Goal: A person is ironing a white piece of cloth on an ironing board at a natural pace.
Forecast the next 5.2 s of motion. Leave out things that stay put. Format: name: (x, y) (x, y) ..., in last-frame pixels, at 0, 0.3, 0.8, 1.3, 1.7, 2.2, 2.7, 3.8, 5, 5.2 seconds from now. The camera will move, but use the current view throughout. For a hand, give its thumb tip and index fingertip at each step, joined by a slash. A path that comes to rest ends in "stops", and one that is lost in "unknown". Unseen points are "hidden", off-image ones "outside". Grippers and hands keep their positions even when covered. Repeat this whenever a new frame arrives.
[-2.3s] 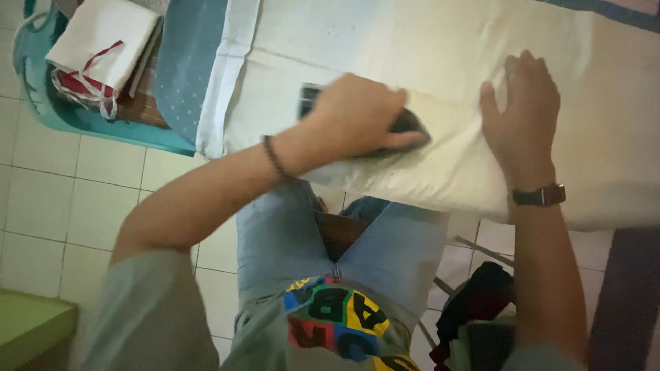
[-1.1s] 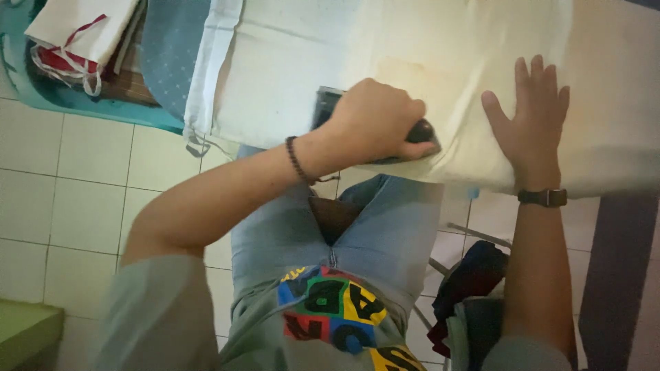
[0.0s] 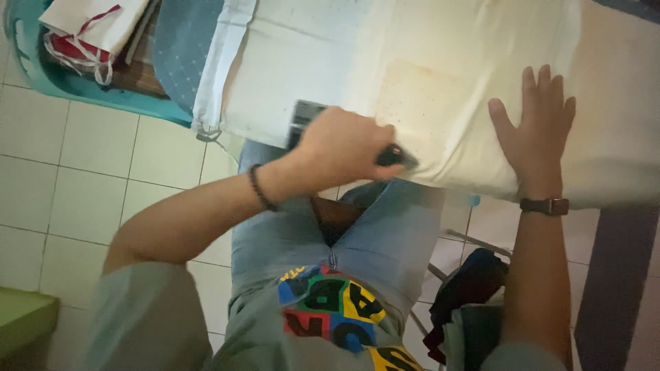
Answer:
black clothes iron: (349, 141) (281, 125) (277, 124) (276, 124) (277, 123) (276, 123) (285, 121) (404, 130) (291, 85) (279, 78)
left hand: (402, 169)/(367, 150) (333, 146)/(290, 127) (328, 144)/(280, 124) (325, 144)/(279, 122) (327, 145)/(277, 123) (325, 145)/(278, 121) (335, 141)/(288, 119) (463, 154)/(421, 130) (340, 94)/(290, 75) (329, 85)/(281, 63)
right hand: (495, 100)/(526, 71) (495, 100)/(527, 70) (496, 101)/(526, 70) (516, 110)/(540, 82) (549, 121)/(574, 97) (594, 127)/(625, 108) (608, 131)/(641, 115) (610, 131)/(640, 114) (494, 147)/(516, 113) (491, 151)/(514, 116)

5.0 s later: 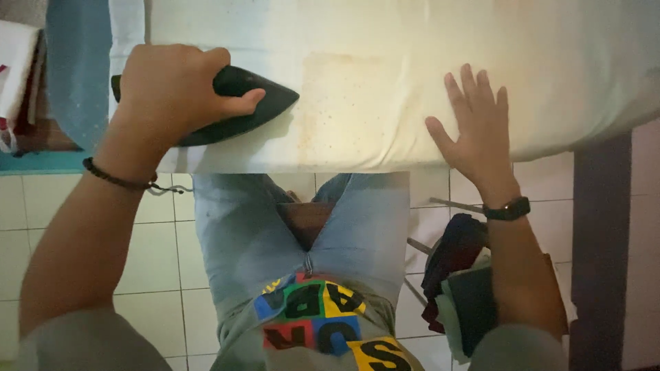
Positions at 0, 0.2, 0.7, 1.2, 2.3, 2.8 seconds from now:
black clothes iron: (204, 101) (190, 97) (256, 104) (356, 113) (420, 125) (171, 110)
left hand: (261, 98)/(201, 91) (247, 92)/(189, 79) (321, 107)/(267, 96) (424, 126)/(378, 124) (485, 142)/(450, 141) (233, 115)/(177, 103)
right hand: (432, 119)/(449, 78) (432, 122)/(449, 81) (457, 123)/(471, 82) (489, 112)/(499, 79) (545, 71)/(578, 48) (558, 65)/(595, 45)

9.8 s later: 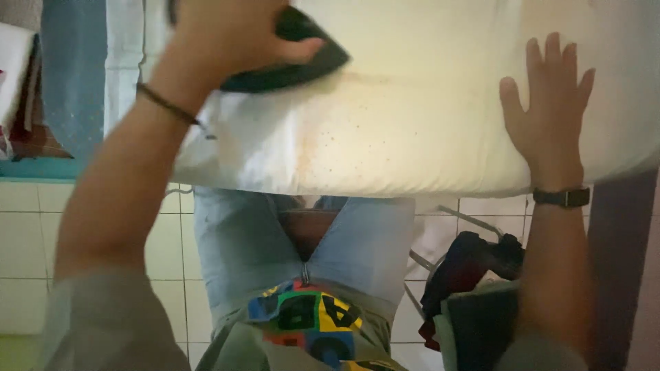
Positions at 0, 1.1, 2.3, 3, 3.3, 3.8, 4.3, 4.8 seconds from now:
black clothes iron: (258, 46) (248, 77) (367, 124) (191, 150) (315, 160) (340, 156) (257, 129) (386, 112)
left hand: (338, 47)/(286, 30) (321, 83)/(268, 56) (438, 154)/(404, 124) (256, 163)/(202, 148) (379, 186)/(336, 176) (404, 183)/(362, 175) (327, 138)/(272, 116) (458, 125)/(417, 110)
right hand: (511, 79)/(531, 42) (504, 66)/(553, 19) (514, 60)/(547, 20) (518, 60)/(552, 19) (517, 59)/(551, 17) (521, 57)/(555, 17) (507, 64)/(525, 23) (504, 56)/(519, 25)

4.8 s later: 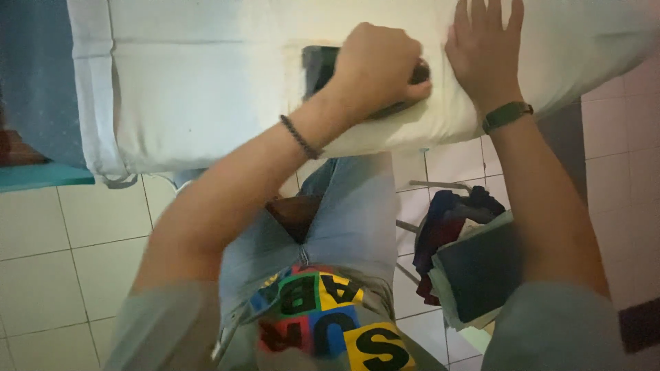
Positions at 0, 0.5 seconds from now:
black clothes iron: (363, 79) (187, 74)
left hand: (427, 80)/(390, 74) (258, 58)/(194, 58)
right hand: (452, 20)/outside (461, 36)/(449, 3)

